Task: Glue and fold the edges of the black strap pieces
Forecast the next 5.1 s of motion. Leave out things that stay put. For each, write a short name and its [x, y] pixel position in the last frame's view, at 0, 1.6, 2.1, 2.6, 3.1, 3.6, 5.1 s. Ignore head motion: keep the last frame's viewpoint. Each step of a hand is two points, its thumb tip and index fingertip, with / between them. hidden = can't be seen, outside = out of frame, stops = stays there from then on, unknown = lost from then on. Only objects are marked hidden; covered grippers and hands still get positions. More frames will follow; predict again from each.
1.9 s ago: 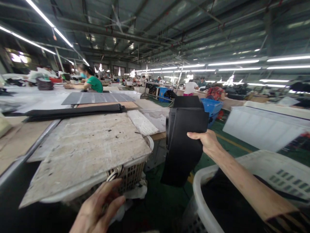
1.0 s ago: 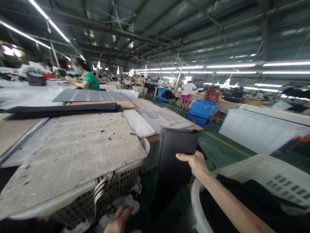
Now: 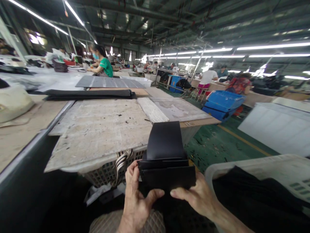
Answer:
stack of black strap pieces: [166, 167] [158, 166] [146, 169] [151, 171] [145, 169] [154, 176] [144, 168]
left hand: [158, 187]/[144, 164] [150, 189]/[147, 174] [139, 190]/[137, 177] [142, 192]/[140, 179] [140, 191]/[138, 177] [148, 198]/[146, 182] [137, 184]/[133, 170]
right hand: [174, 190]/[176, 188] [166, 180]/[159, 178] unknown

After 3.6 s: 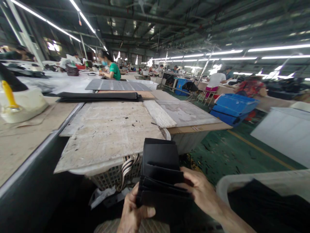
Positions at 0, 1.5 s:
stack of black strap pieces: [162, 184] [152, 176]
left hand: [157, 210]/[153, 191] [145, 193]/[140, 177]
right hand: [175, 181]/[176, 183] [177, 159]/[170, 152]

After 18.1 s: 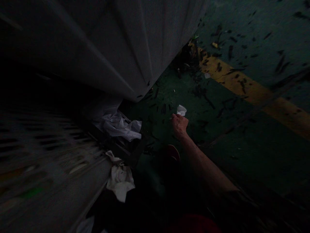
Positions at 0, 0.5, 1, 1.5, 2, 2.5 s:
small white cloth: [181, 111] [169, 121] hidden hidden hidden outside
right hand: [172, 113]/[174, 113] [172, 141]/[175, 116] unknown

